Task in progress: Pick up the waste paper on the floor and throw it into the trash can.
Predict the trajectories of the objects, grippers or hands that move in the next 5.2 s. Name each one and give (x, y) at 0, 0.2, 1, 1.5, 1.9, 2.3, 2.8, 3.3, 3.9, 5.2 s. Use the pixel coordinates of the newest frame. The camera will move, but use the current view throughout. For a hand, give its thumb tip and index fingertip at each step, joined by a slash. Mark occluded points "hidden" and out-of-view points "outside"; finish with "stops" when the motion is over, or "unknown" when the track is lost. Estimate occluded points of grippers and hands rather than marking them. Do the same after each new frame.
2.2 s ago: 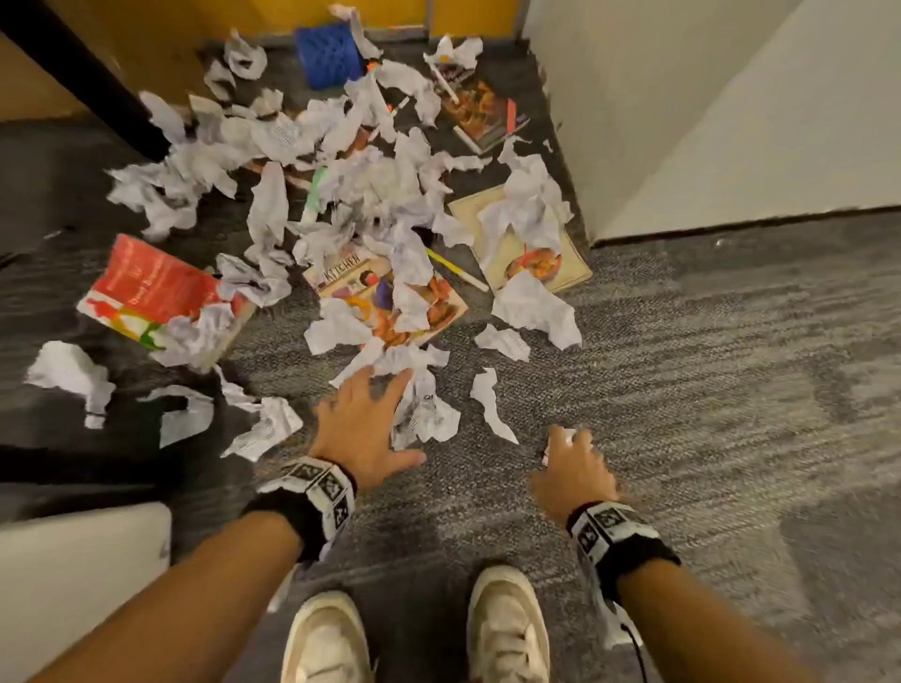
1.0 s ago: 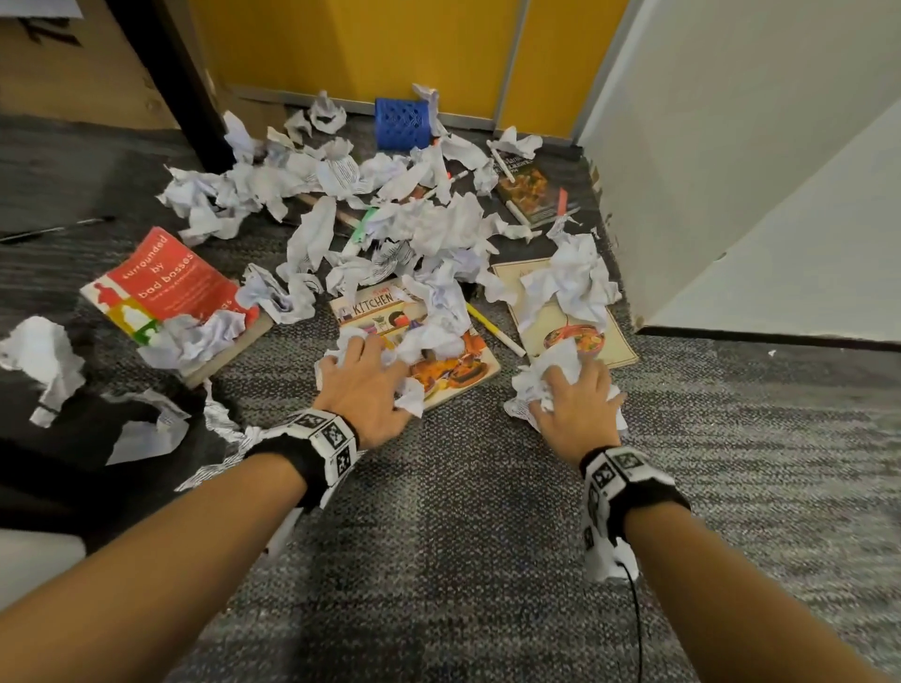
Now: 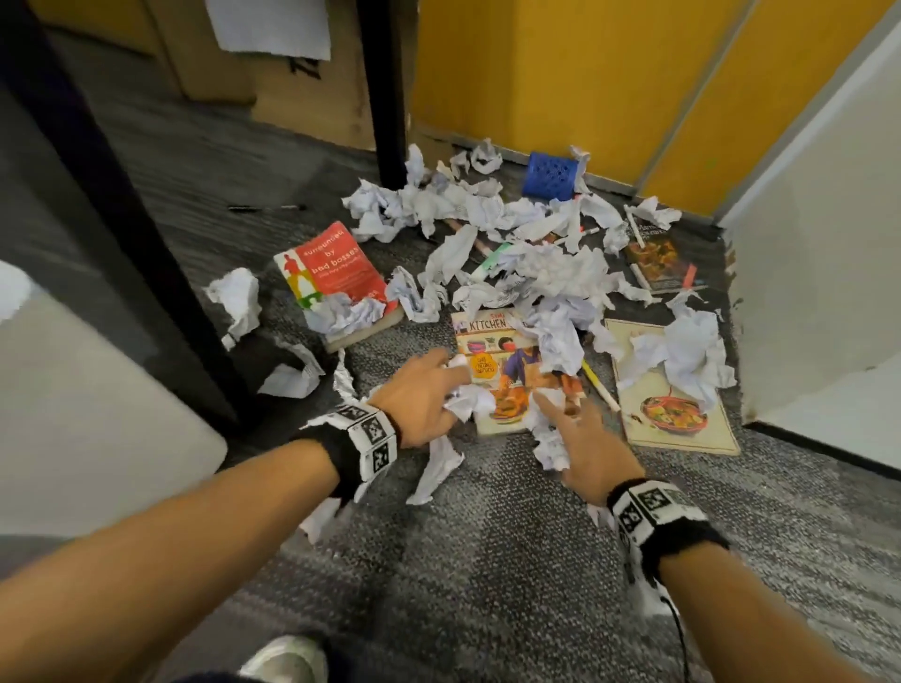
crumpled white paper bunch: (469, 394) (397, 369) outside outside hidden hidden hidden hidden hidden hidden
crumpled white paper bunch: (550, 434) (517, 442) outside outside hidden hidden hidden hidden hidden hidden
crumpled printed paper scrap: (352, 424) (352, 424) (352, 424) (352, 424) (352, 424) (352, 424) (365, 421) (377, 419) hidden hidden
narrow white paper scrap: (436, 469) (436, 469) (436, 469) (436, 469) (436, 469) (436, 469) (422, 488) (432, 454) hidden hidden
large crumpled white paper bunch: (552, 289) (552, 289) (552, 289) (552, 289) (552, 289) (552, 289) (552, 289) (552, 289) (544, 283) (489, 296)
left hand: (453, 412)/(465, 383) (376, 391)/(389, 362) outside outside outside (215, 311)/(186, 328) (356, 425)/(327, 384) (360, 434)/(348, 375) (413, 310)/(418, 286) (443, 315)/(462, 300)
right hand: (567, 470)/(537, 394) (531, 475)/(515, 439) outside outside outside (279, 347)/(281, 346) (435, 484)/(404, 453) (445, 455)/(436, 442) (552, 347)/(587, 320) (512, 317)/(513, 288)

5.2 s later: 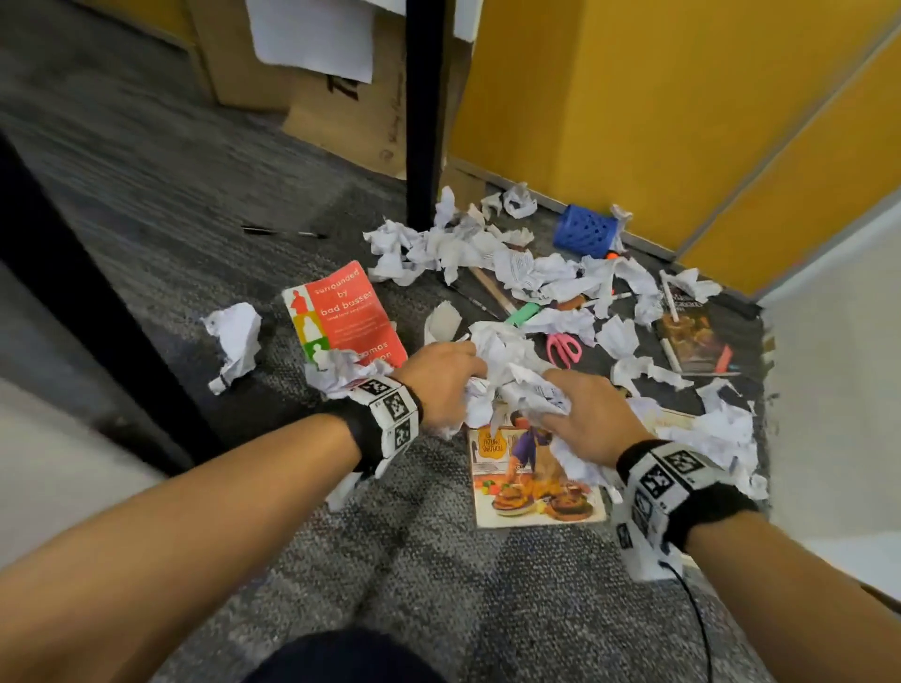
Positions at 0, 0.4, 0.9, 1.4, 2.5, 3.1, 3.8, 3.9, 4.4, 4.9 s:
large crumpled white paper bunch: (507, 373) (395, 395) outside outside outside outside outside outside hidden hidden
crumpled white paper piece: (342, 370) (342, 370) (342, 370) (342, 370) (342, 370) (342, 370) (364, 370) (375, 368) (313, 331) hidden
left hand: (454, 397)/(477, 379) (344, 466)/(366, 401) outside outside outside outside (365, 418)/(359, 389) (374, 405)/(369, 360) (345, 344)/(332, 334) (281, 356)/(258, 343)
right hand: (530, 411)/(535, 373) (428, 424)/(419, 391) outside outside outside outside (435, 469)/(449, 444) (440, 450)/(450, 418) (443, 409)/(442, 383) (436, 331)/(414, 303)

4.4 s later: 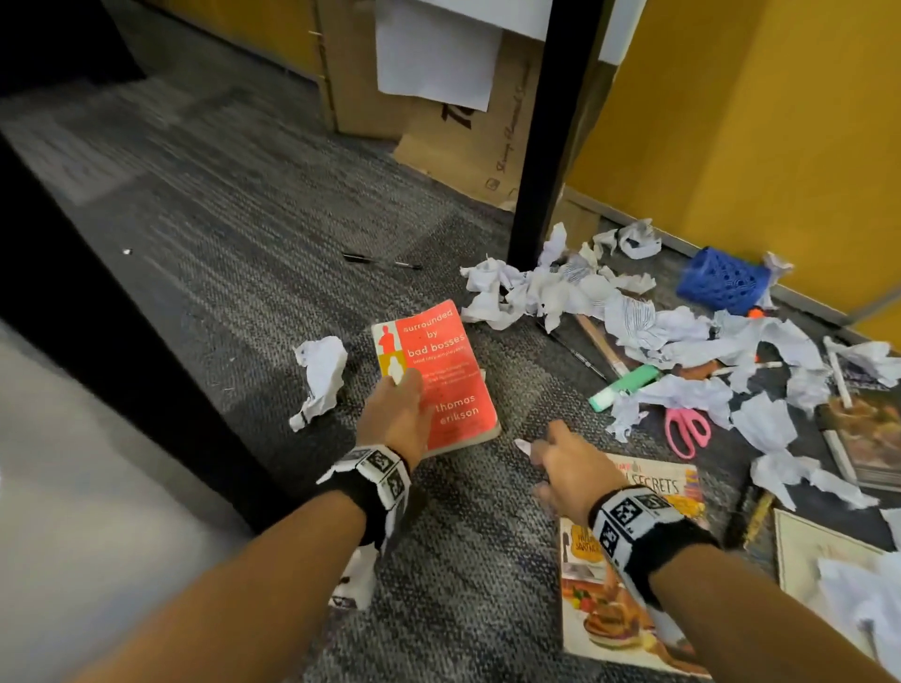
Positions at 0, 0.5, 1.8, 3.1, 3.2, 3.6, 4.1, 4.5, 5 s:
crumpled white paper bunch: (767, 425) (767, 425) (767, 425) (769, 419) (740, 388) (751, 426) (812, 440) outside outside
crumpled white paper sheet: (862, 599) (862, 599) (862, 599) (862, 599) (862, 599) (862, 599) (862, 599) (862, 599) outside
left hand: (430, 398)/(417, 383) (362, 398)/(342, 381) (599, 402)/(590, 378) (626, 436)/(648, 427) (625, 438)/(645, 424) (620, 443)/(646, 419) (691, 445)/(702, 419) (876, 613)/outside outside/(848, 675)
right hand: (533, 488)/(533, 453) (532, 391)/(509, 354) (690, 429)/(692, 428) (707, 420)/(702, 392) (745, 408)/(754, 394) (742, 466)/(752, 419) (824, 477)/(828, 450) outside outside

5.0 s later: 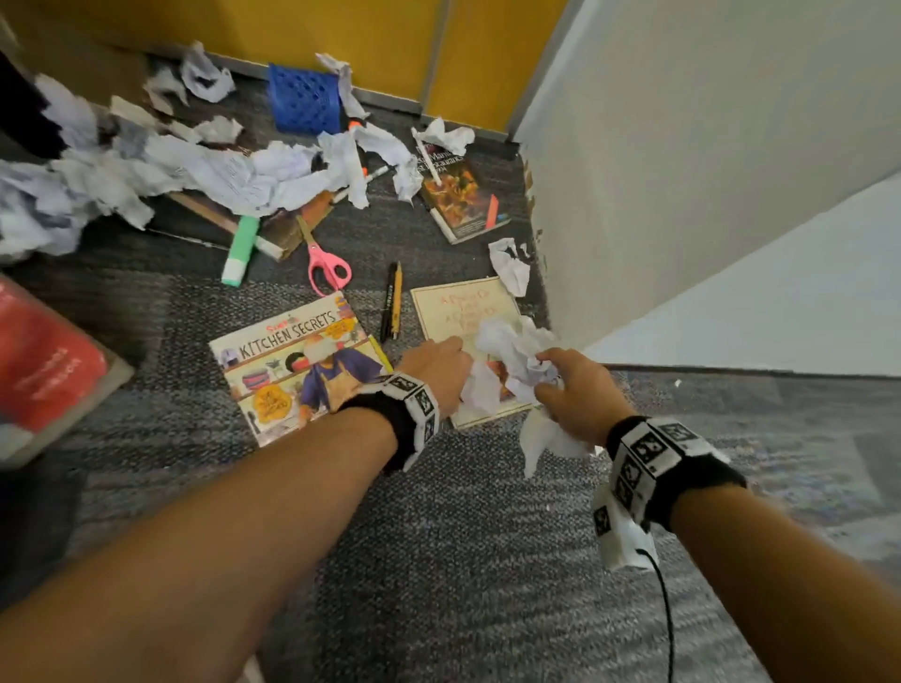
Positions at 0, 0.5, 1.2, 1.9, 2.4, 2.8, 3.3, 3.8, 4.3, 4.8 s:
crumpled white paper bunch: (518, 359) (526, 393) outside hidden hidden hidden hidden hidden hidden hidden
crumpled white paper sheet: (549, 430) (567, 533) outside hidden hidden hidden hidden hidden hidden hidden
crumpled white paper wad: hidden hidden hidden hidden hidden hidden (425, 527) (530, 354) (521, 345) (448, 229)
left hand: (450, 389)/(454, 373) (463, 446)/(481, 432) unknown
right hand: (540, 387)/(536, 358) (551, 460)/(544, 427) outside unknown

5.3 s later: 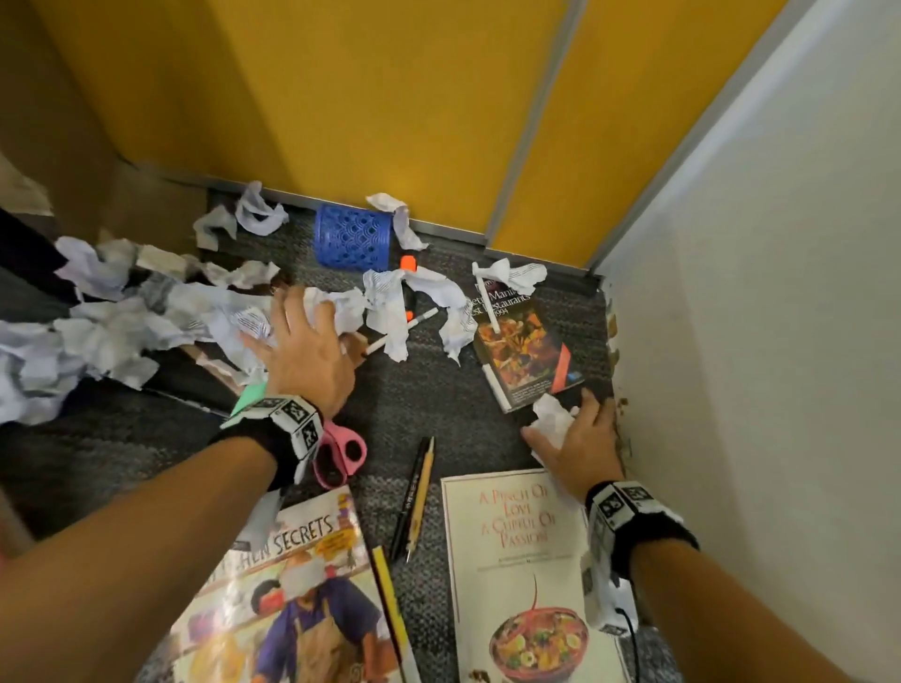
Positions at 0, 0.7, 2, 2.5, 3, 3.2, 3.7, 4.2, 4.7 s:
crumpled white paper wad: (335, 310) (295, 354) (380, 314) (392, 310) (261, 310) (209, 374) (236, 403) (207, 349) hidden
crumpled white paper wad: (552, 420) (443, 332) (502, 298) (507, 321) (416, 338) (380, 365) (377, 392) (388, 337) hidden
white marker pen: (486, 300) (486, 300) (480, 286) (467, 296) (402, 413) stops
left hand: (348, 350)/(323, 315) (360, 374)/(377, 347) (387, 362)/(376, 315) (389, 358)/(378, 316) (295, 344)/(258, 323) (223, 411)/(193, 383) (250, 432)/(228, 409) (232, 417)/(206, 390) unknown
right hand: (522, 434)/(582, 399) (445, 351)/(464, 266) (489, 305)/(501, 263) (491, 302)/(512, 308) (398, 328)/(423, 317) (365, 370)/(379, 345) (370, 393)/(383, 379) (373, 327)/(404, 318) unknown

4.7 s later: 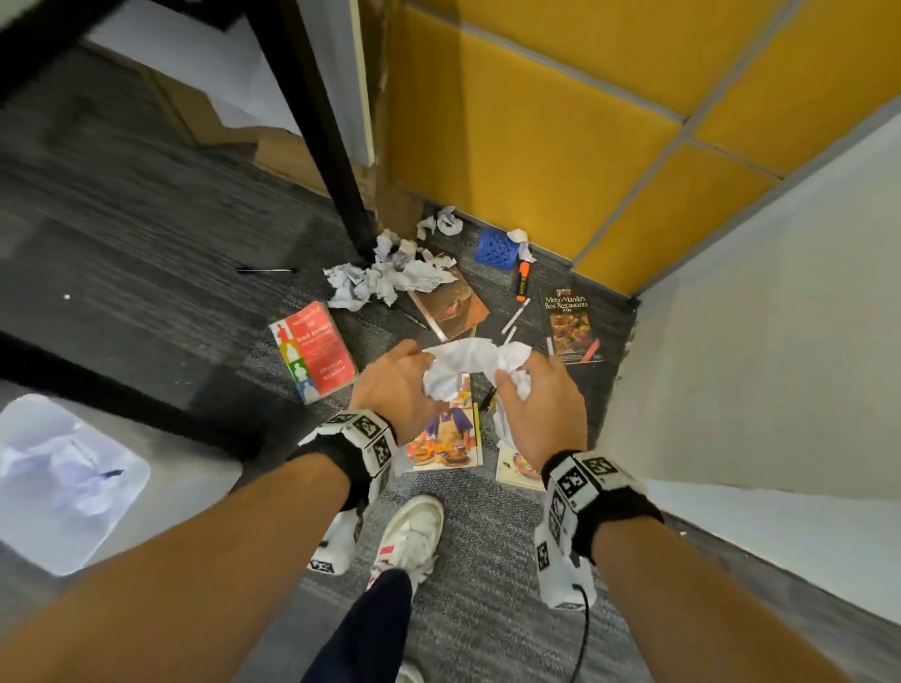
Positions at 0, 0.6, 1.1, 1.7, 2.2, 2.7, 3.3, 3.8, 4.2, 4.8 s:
crumpled white paper wad: (453, 365) (208, 528) outside (79, 448) (38, 467) (38, 467) (38, 467) hidden hidden hidden
crumpled white paper wad: (511, 373) (225, 595) (5, 531) (65, 530) (77, 510) (77, 510) (77, 510) hidden hidden hidden
left hand: (450, 399)/(429, 373) (200, 577)/(182, 548) outside (81, 467)/(55, 438) (5, 463)/(9, 455) outside/(3, 586) (335, 439)/(327, 403) (382, 305)/(371, 286) (394, 292)/(365, 263) (380, 303)/(361, 263)
right hand: (501, 371)/(517, 376) (207, 559)/(238, 530) (15, 533)/(57, 509) (51, 512)/(109, 476) (48, 485)/(75, 478) (86, 588)/(97, 588) (426, 464)/(441, 448) (437, 305)/(453, 290) (408, 295)/(418, 252) (385, 298)/(389, 246)

